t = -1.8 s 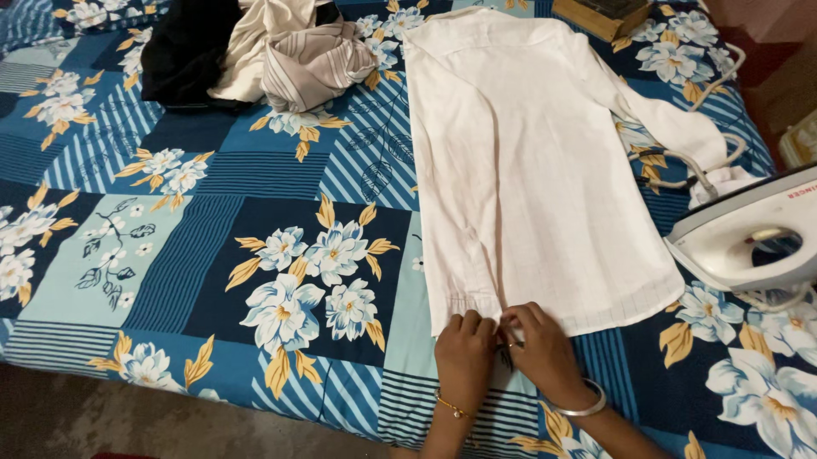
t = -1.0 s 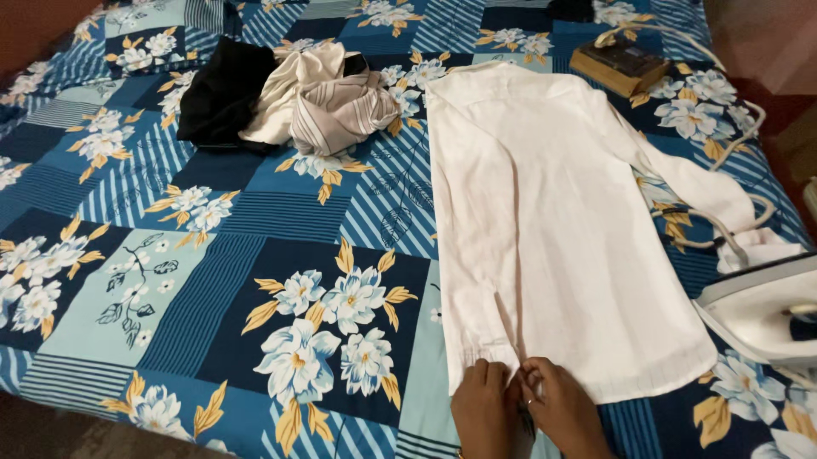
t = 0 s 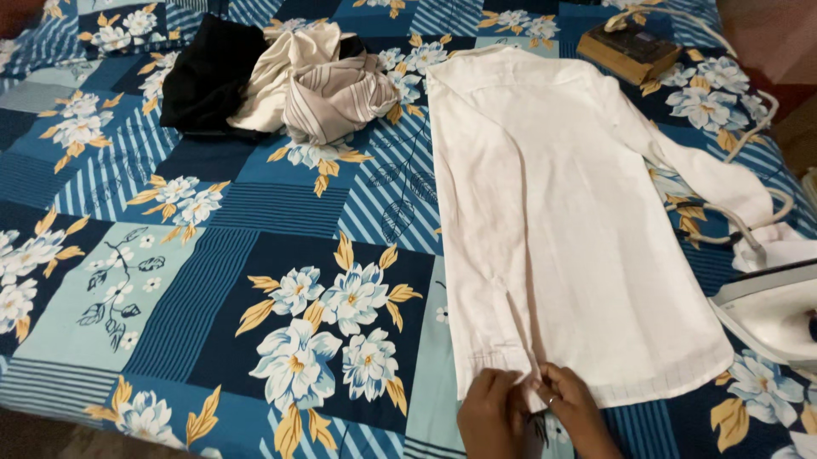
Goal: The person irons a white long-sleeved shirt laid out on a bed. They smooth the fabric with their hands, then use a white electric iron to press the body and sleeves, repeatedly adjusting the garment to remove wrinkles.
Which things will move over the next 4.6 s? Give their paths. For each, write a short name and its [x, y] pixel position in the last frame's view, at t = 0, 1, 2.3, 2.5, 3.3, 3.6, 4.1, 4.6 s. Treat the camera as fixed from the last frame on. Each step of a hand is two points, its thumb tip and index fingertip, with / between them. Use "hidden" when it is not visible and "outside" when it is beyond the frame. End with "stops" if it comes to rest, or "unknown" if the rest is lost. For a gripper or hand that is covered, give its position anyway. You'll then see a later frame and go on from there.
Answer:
left hand: [517, 394]/[520, 377] [528, 398]/[527, 393] [525, 399]/[525, 388] [526, 404]/[529, 385] [537, 415]/[535, 407] [515, 400]/[501, 382] [481, 407]/[486, 359] [533, 410]/[527, 363]
right hand: [535, 384]/[534, 377] [541, 385]/[535, 376] [534, 380]/[536, 377] [534, 378]/[540, 386] [539, 374]/[531, 370] [529, 378]/[530, 386] [530, 382]/[544, 357] [551, 392]/[550, 356]

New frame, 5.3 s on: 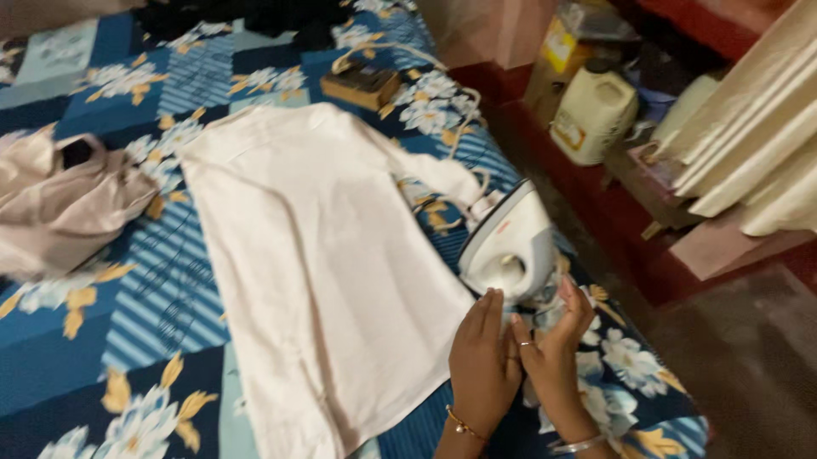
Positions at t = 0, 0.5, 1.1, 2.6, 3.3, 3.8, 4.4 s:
white electric iron: [511, 249] [500, 249] [373, 266] [308, 329] [312, 305] [240, 251] [305, 282]
left hand: [510, 334]/[498, 292] [521, 301]/[522, 267] [369, 349]/[375, 318] [319, 394]/[250, 389] [301, 346]/[248, 319] [282, 336]/[246, 317] [283, 341]/[250, 322]
right hand: [515, 316]/[564, 280] [521, 293]/[525, 271] [404, 303]/[414, 264] [267, 319]/[240, 287] [269, 291]/[244, 262] [196, 236]/[177, 217] [266, 266]/[247, 237]

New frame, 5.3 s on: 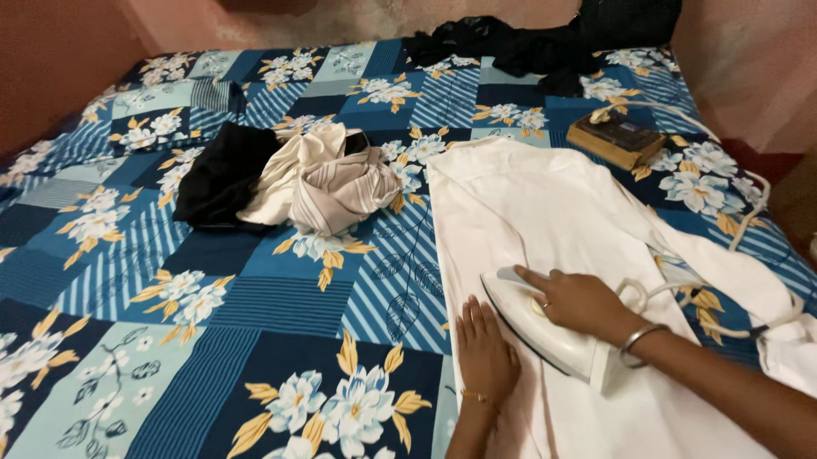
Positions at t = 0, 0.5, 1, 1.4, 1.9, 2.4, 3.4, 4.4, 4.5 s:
white electric iron: [546, 325] [472, 216] [513, 259] [510, 232] [517, 253] [460, 186] [484, 234] [487, 272] [504, 291]
left hand: [504, 345]/[479, 306] [500, 312]/[472, 278] [503, 300]/[466, 271] [540, 328]/[494, 290] [514, 296]/[468, 263] [490, 252]/[458, 227] [531, 283]/[466, 252] [528, 329]/[458, 292] [532, 334]/[459, 296]
right hand: [534, 295]/[516, 262] [461, 189]/[454, 168] [499, 232]/[491, 205] [496, 204]/[493, 179] [505, 232]/[488, 205] [448, 164]/[439, 144] [469, 209]/[456, 186] [468, 249]/[449, 222] [489, 269]/[466, 237]

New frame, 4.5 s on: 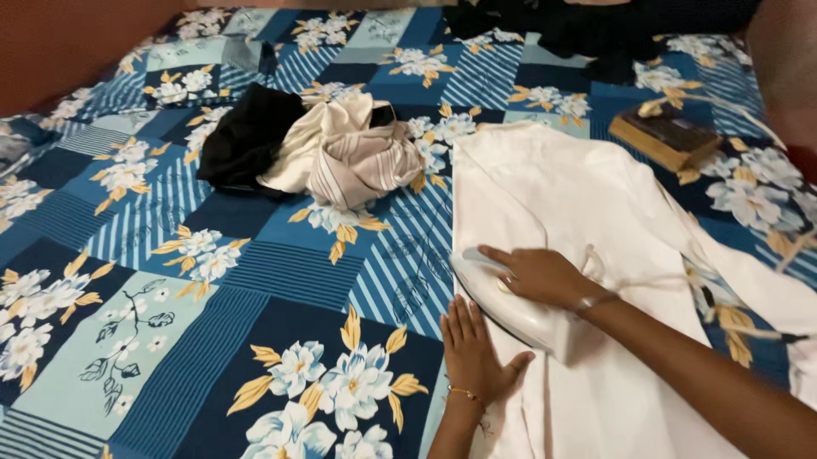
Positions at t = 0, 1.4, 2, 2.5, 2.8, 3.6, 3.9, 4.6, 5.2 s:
white electric iron: [513, 303] [490, 318] [530, 376] [541, 404] [504, 387] [473, 384] [540, 458] [497, 404] [472, 319]
left hand: [536, 351]/[467, 302] [522, 429]/[455, 372] outside/[452, 415] outside/[454, 405] outside/[451, 404] outside/[455, 432] outside/[455, 432] outside/[454, 418] [540, 448]/[477, 385]
right hand: [501, 280]/[481, 244] [480, 300]/[460, 264] [517, 349]/[496, 308] [515, 365]/[496, 326] [488, 366]/[471, 320] [470, 376]/[442, 325] [515, 436]/[480, 379] [489, 386]/[454, 336] [472, 303]/[452, 262]

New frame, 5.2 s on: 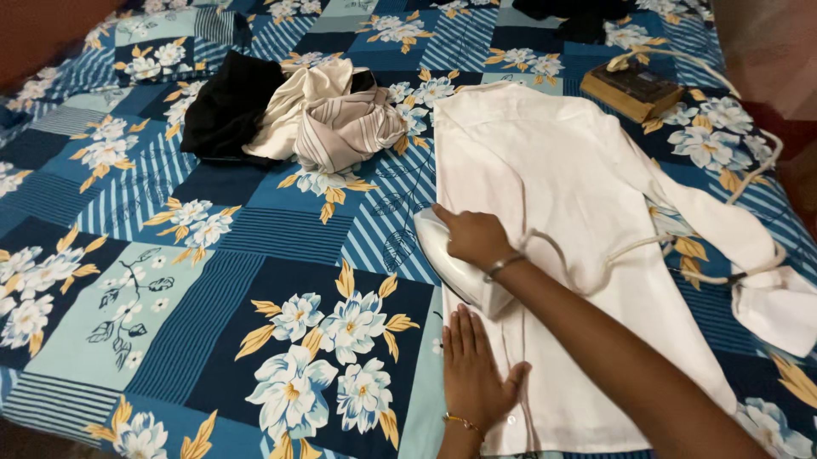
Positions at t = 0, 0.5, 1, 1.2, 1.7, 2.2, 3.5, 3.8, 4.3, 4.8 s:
white electric iron: [460, 259] [515, 297] [491, 259] [518, 280] [475, 216] [506, 249] [479, 167] [473, 166] [502, 181] [538, 211]
left hand: [527, 360]/[469, 315] [545, 382]/[482, 332] [525, 348]/[470, 310] [503, 314]/[474, 278] [511, 307]/[474, 272] [505, 303]/[469, 270] [505, 255]/[470, 225] [504, 258]/[470, 229] [504, 258]/[465, 228] [498, 257]/[464, 228]
right hand: [459, 244]/[437, 208] [510, 278]/[491, 236] [482, 241]/[461, 203] [515, 259]/[492, 219] [466, 197]/[451, 161] [500, 228]/[485, 192] [473, 146]/[462, 115] [468, 145]/[454, 116] [499, 158]/[487, 126] [537, 188]/[525, 153]

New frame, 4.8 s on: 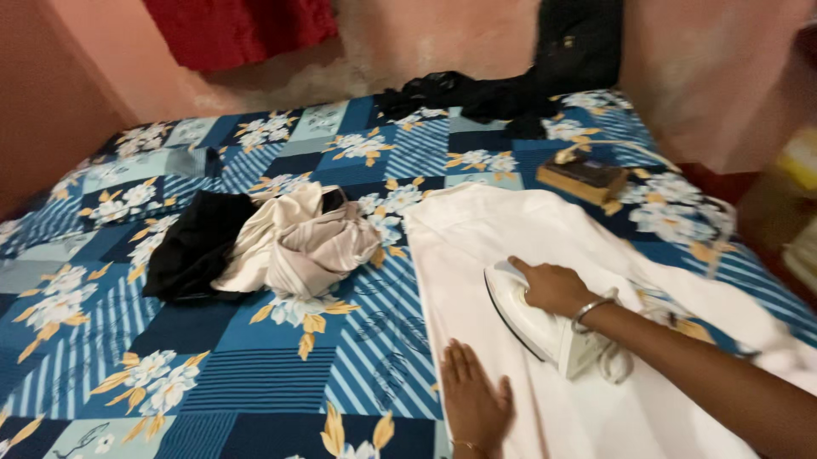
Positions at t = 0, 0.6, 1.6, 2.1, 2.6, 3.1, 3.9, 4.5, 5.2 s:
white long-sleeved shirt: [536, 370] [536, 370] [536, 370] [536, 370] [536, 370] [536, 370] [536, 370] [536, 370] [548, 319]
white electric iron: [536, 316] [773, 419] outside outside outside outside outside stops
left hand: [504, 377]/[462, 347] [696, 447]/[644, 387] outside outside outside outside [758, 385]/[741, 361] [692, 314]/[676, 305] [639, 302]/[603, 265]
right hand: [532, 295]/[511, 259] [804, 409]/[804, 344] outside outside outside outside [754, 386]/[759, 353] [682, 313]/[696, 301] [630, 273]/[612, 262]

